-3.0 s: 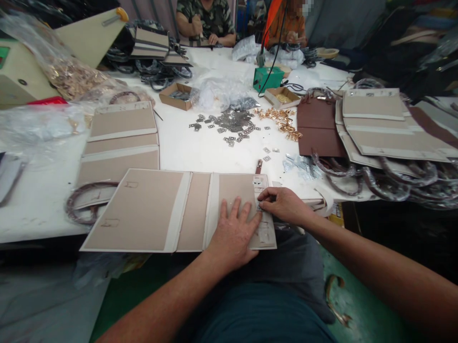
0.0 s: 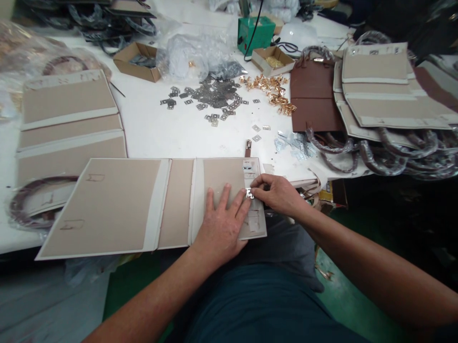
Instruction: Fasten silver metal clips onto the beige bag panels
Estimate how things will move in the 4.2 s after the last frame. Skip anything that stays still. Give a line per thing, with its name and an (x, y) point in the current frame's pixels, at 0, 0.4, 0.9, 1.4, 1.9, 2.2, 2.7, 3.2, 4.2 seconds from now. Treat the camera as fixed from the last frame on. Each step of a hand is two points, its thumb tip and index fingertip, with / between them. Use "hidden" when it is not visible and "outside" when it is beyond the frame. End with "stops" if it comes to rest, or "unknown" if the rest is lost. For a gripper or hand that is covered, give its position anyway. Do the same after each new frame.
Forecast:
small metal hand tool: hidden hidden hidden (280, 186) (255, 184) (259, 183) (269, 181) (259, 180) hidden
right hand: (252, 191)/(252, 192) (251, 190)/(252, 192) (252, 190)/(252, 191) (281, 142)/(282, 167) (261, 150)/(267, 175) (268, 152)/(272, 177) (283, 145)/(284, 170) (287, 141)/(288, 166) unknown

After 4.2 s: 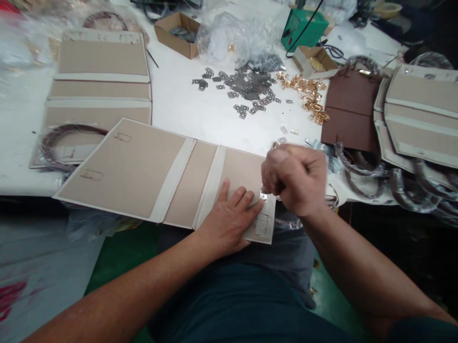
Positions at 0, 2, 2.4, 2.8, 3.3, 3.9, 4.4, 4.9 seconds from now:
beige bag panel with brown handles: (179, 181) hidden (365, 263) (314, 231) (323, 210) (322, 218) (320, 217) (330, 224)
silver metal clip plate: (263, 196) hidden (259, 210) (244, 206) (248, 198) (247, 199) (246, 200) (243, 203)
small metal hand tool: hidden hidden hidden (282, 140) (274, 187) (253, 191) (251, 201) (257, 176)

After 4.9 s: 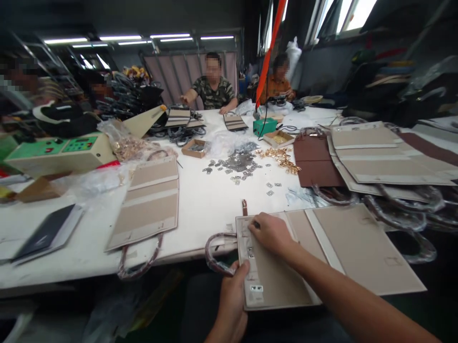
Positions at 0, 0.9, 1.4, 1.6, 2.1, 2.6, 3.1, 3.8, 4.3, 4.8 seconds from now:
beige bag panel with brown handles: (322, 255) (309, 246) (304, 243) (296, 245) (295, 249) (298, 253) (299, 255) (302, 257) (307, 256) (301, 250)
small metal hand tool: (256, 225) hidden hidden hidden hidden hidden (251, 215) (251, 217) (253, 214) (260, 206)
small silver strip: hidden hidden hidden hidden (290, 189) (293, 183) (243, 222) (240, 220) (242, 220) (245, 221)
right hand: (252, 225)/(255, 228) (249, 231)/(245, 227) (248, 226)/(247, 226) (276, 196)/(274, 196) (292, 187)/(291, 188) (297, 184)/(295, 186) (248, 221)/(244, 224) (249, 222)/(248, 221) (249, 222)/(250, 221) (265, 184)/(272, 200)

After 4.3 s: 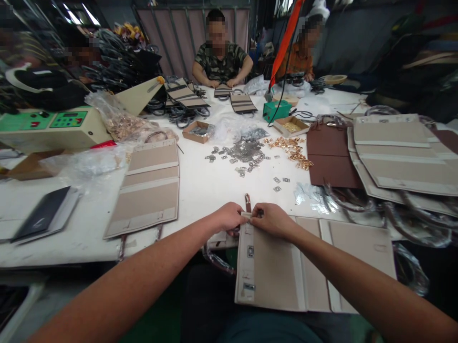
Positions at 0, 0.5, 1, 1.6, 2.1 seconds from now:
beige bag panel with brown handles: (315, 264) (312, 260) (308, 256) (306, 258) (307, 261)
small metal hand tool: (259, 212) (271, 210) (243, 211) (242, 204) (245, 212)
right hand: (254, 220)/(255, 219) (280, 186)/(284, 204) (249, 188)/(259, 206) (227, 203)/(239, 217) (243, 198)/(254, 213)

